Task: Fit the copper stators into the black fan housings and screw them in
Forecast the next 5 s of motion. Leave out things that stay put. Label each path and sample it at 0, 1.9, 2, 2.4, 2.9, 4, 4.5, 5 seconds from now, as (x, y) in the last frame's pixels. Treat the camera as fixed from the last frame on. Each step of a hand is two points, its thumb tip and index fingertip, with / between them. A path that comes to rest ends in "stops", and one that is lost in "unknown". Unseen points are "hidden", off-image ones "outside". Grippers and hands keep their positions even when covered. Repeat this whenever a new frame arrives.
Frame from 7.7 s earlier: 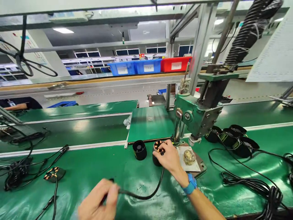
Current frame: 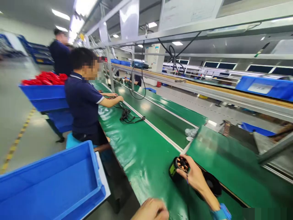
black fan housing: (178, 170) (173, 167) (173, 167) (170, 161) outside hidden outside outside
black fan housing: hidden outside outside (152, 171) (178, 169) stops
copper stator with cable: (182, 164) (175, 165) (175, 165) (170, 161) outside hidden outside outside
copper stator with cable: hidden hidden hidden hidden hidden (155, 131) (172, 131) (230, 164)
left hand: (168, 213)/(169, 204) outside unknown

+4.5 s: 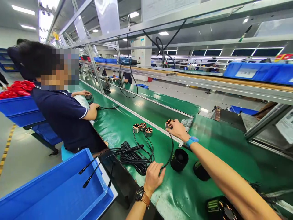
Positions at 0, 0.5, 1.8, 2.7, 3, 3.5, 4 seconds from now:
black fan housing: (201, 170) (201, 170) (199, 173) (204, 163) (238, 190) outside outside
copper stator with cable: (169, 125) (225, 147) (199, 173) (199, 160) (240, 189) outside outside
left hand: (163, 168)/(164, 166) (144, 158)/(151, 153) (206, 182)/(197, 164) (222, 180)/(193, 145) unknown
right hand: (167, 130)/(169, 127) (212, 147)/(216, 147) (208, 177)/(199, 171) outside/(194, 212) unknown

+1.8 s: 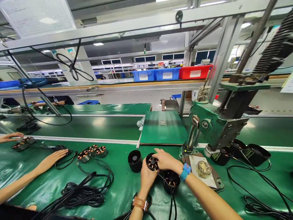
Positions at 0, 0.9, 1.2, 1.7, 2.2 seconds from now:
black fan housing: (152, 163) (126, 161) (155, 163) (196, 166) (209, 160)
copper stator with cable: (153, 163) (125, 159) (153, 162) (201, 167) (206, 160)
left hand: (159, 166)/(150, 156) (141, 164)/(122, 148) unknown
right hand: (158, 161)/(153, 161) outside/(132, 206) unknown

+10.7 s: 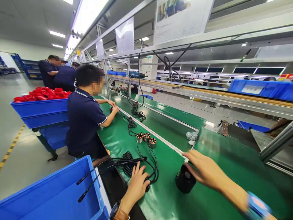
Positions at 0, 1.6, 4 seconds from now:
black fan housing: (185, 179) (185, 179) outside
copper stator with cable: (152, 142) (199, 166) outside
left hand: (147, 180)/(149, 176) outside/(185, 201) outside/(279, 201)
right hand: (183, 161)/(179, 154) (188, 175)/(192, 169) unknown

